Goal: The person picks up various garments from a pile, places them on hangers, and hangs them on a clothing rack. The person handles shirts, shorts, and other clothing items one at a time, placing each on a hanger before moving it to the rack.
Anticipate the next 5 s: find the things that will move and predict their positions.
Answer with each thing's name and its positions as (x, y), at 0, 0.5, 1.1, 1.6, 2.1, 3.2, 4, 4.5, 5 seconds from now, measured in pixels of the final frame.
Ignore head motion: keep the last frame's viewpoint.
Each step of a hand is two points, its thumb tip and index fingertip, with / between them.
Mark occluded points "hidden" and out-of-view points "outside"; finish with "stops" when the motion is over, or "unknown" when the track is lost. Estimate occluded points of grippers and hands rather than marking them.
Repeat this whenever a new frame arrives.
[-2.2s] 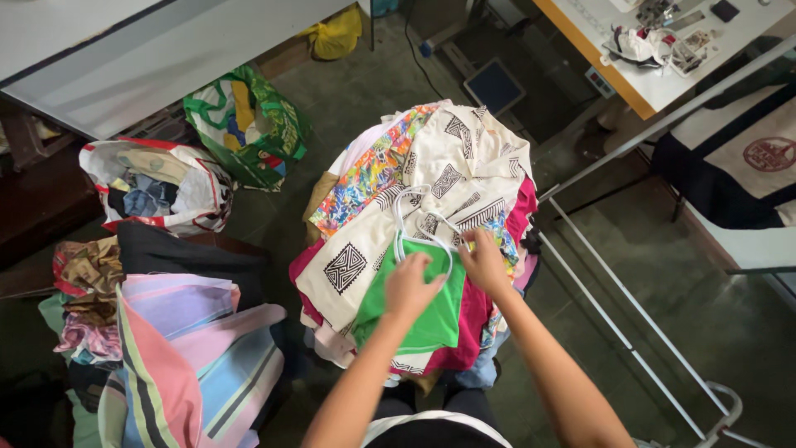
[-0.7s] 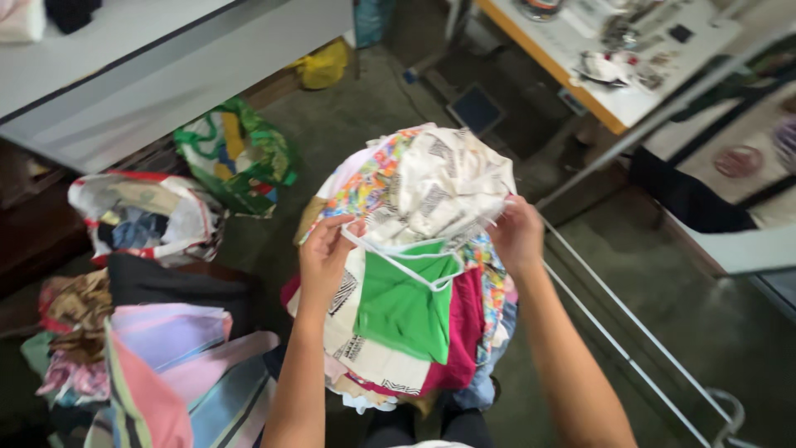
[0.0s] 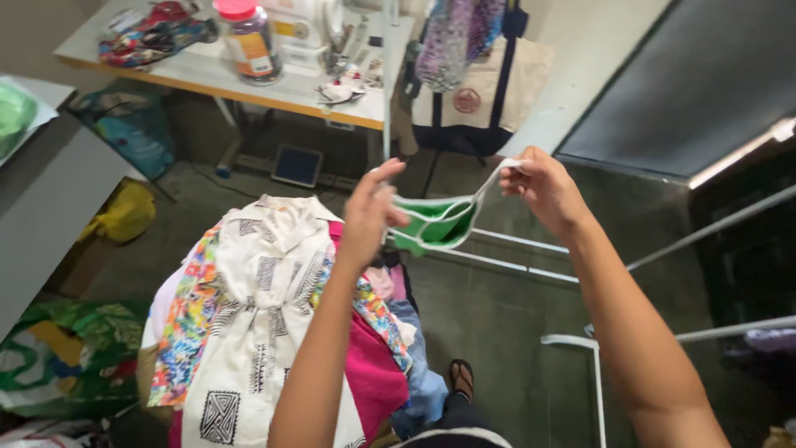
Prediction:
green top with white straps: (435, 227) (506, 254) (569, 220) (643, 184) (620, 169) (563, 250) (540, 272) (532, 259) (482, 250)
thin black hanger with loop: hidden hidden hidden hidden outside (598, 161) (575, 148) (546, 171) (571, 157)
left hand: (387, 192)/(398, 170) (541, 203)/(544, 179) (527, 136)/(532, 115) (554, 124)/(562, 109) (551, 118)/(546, 95) (515, 152)/(519, 127) (508, 146)/(501, 137) (483, 168)/(476, 161) (500, 155)/(490, 147)
right hand: (523, 162)/(521, 171) (560, 172)/(575, 168) (748, 86)/(763, 83) outside outside (682, 201)/(680, 188) (694, 205)/(699, 216) (707, 213)/(684, 184) (670, 203)/(667, 171)

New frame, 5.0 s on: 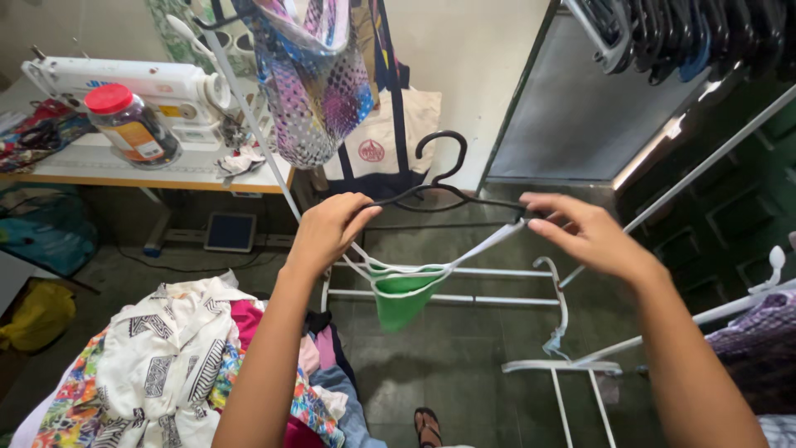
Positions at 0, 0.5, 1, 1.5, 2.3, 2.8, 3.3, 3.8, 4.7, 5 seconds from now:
green top with white straps: (404, 294) (430, 258) (420, 132) (375, 128) (319, 136) stops
cream shirt dress with black patterns: (168, 367) (168, 367) (168, 367) (168, 367) (168, 367) (184, 415) (180, 432) outside (251, 427) (311, 338)
thin black hanger with loop: (442, 202) (467, 119) outside outside hidden hidden hidden hidden hidden hidden
purple mesh top on hanger: (311, 81) (311, 81) (300, 52) (240, 17) (301, 110) stops
left hand: (376, 213)/(367, 206) (348, 94)/(336, 73) (213, 3)/outside (204, 10)/outside (160, 203)/(163, 176) outside outside outside (220, 370)/(225, 356) (290, 282)/(292, 268)
right hand: (537, 228)/(531, 197) (550, 160)/(540, 165) outside (341, 6)/outside (311, 115)/(311, 88) (253, 340)/(260, 332) (265, 336)/(270, 335) (331, 415)/(331, 403) (329, 314)/(329, 311) (411, 243)/(418, 236)

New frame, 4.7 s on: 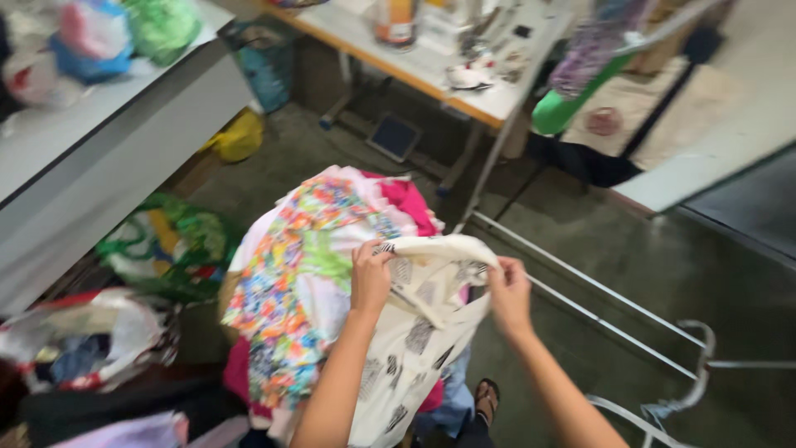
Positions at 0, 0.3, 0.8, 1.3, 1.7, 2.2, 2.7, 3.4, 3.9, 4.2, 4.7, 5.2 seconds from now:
cream shirt dress with black patterns: (417, 330) (539, 302) (730, 262) (633, 254) (620, 244) (614, 239) (611, 268) (618, 270) (535, 253) (550, 257) (585, 263) (587, 262)
thick black plastic hanger: hidden hidden hidden hidden outside outside (690, 286) (707, 259) (649, 226) (579, 210) (639, 209) (670, 227)
left hand: (384, 261)/(393, 252) (503, 227)/(512, 215) (629, 225)/(660, 208) (618, 208)/(655, 193) (605, 209)/(643, 182) (592, 205)/(644, 182) (624, 254)/(688, 233) (631, 232)/(597, 214) (563, 223)/(543, 213) (522, 211)/(503, 205) (551, 219)/(542, 209) (576, 209)/(570, 206)
right hand: (491, 269)/(490, 265) (647, 256)/(657, 253) outside outside outside outside (717, 373)/(723, 359) outside/(750, 297) (607, 258)/(603, 251) (663, 259)/(681, 256) (697, 293)/(705, 283) (726, 294)/(727, 291)

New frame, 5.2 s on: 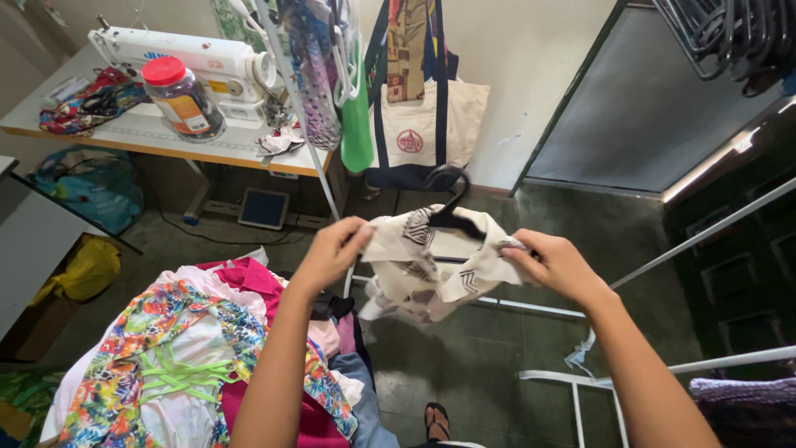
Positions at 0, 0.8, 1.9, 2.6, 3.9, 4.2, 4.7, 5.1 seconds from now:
cream shirt dress with black patterns: (429, 264) (502, 168) (347, 99) (372, 161) stops
colorful floral garment with green laces: (174, 361) (174, 361) (174, 361) (174, 361) (221, 445) (237, 435) (321, 397) (422, 299)
thick black plastic hanger: (448, 219) outside outside hidden hidden hidden hidden hidden
left hand: (372, 233)/(372, 231) outside (316, 2)/outside (181, 301)/(186, 283) outside (261, 362)/(246, 342) (325, 337)/(321, 320) (393, 273)/(378, 269)
right hand: (506, 254)/(510, 250) (603, 99)/(606, 73) outside (358, 207)/(354, 202) (320, 394)/(328, 384) (313, 380)/(318, 369) (413, 297)/(408, 294) (512, 255)/(510, 246)

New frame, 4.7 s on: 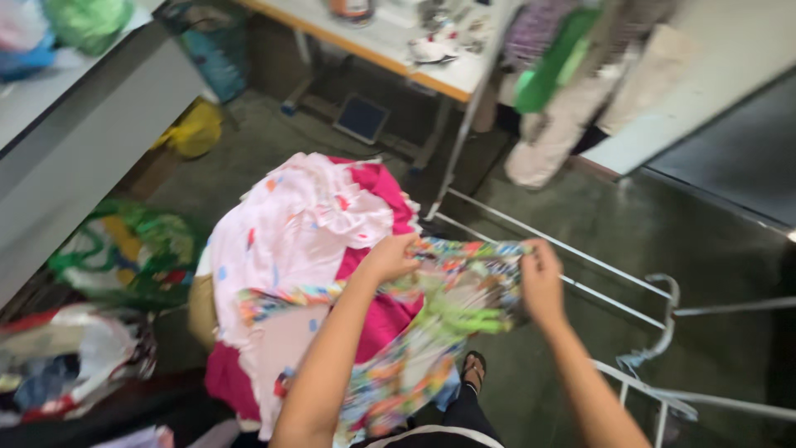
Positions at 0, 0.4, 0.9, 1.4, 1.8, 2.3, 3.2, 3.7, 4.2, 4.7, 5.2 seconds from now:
colorful floral garment with green laces: (435, 317) (614, 258) (684, 273) (605, 270) (613, 264) (613, 278) (679, 266) (639, 264) (580, 256) (609, 250) (616, 252)
thin black notched hanger: hidden hidden hidden hidden hidden hidden hidden hidden outside outside (666, 272)
left hand: (418, 264)/(416, 248) (531, 225)/(513, 216) (571, 181)/(569, 165) (554, 206)/(550, 189) (536, 212)/(548, 193) (539, 234)/(547, 226) (545, 199)/(571, 199) (575, 202)/(609, 199) (533, 203)/(566, 197) (536, 204)/(576, 185) (564, 224)/(605, 199)
right hand: (524, 255)/(518, 251) (668, 246)/(667, 237) (729, 242)/(711, 234) (665, 252)/(658, 240) (639, 241)/(647, 236) (642, 233)/(645, 236) (738, 261)/(732, 253) outside outside outside (731, 308)/(748, 328)

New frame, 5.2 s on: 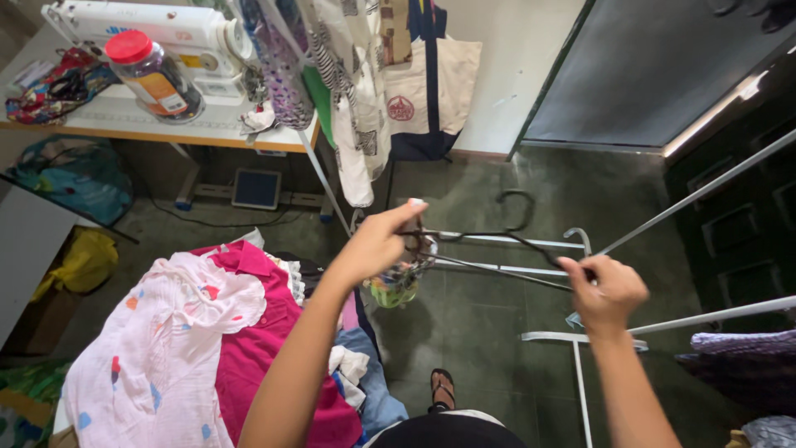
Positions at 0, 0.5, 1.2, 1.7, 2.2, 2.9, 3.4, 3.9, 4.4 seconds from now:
cream shirt dress with black patterns: (351, 93) (351, 93) (351, 93) (351, 93) (351, 93) (351, 93) (341, 42) (336, 62) (320, 118)
colorful floral garment with green laces: (398, 268) (410, 269) (412, 267) (458, 267) (455, 283) (463, 256) (507, 150) (425, 40) (355, 149)
thin black notched hanger: (507, 246) (463, 226) (404, 231) (443, 227) (466, 220) (485, 188) outside outside outside
left hand: (400, 241)/(426, 207) (418, 225)/(430, 205) (376, 237)/(374, 223) (421, 228)/(425, 212) (406, 228)/(411, 220) (388, 199)/(391, 201) outside outside outside
right hand: (561, 260)/(580, 271) (504, 271)/(507, 269) (510, 267)/(514, 255) (509, 249)/(515, 229) (536, 243)/(543, 248) (555, 235)/(551, 241) (588, 17)/(603, 24) outside outside

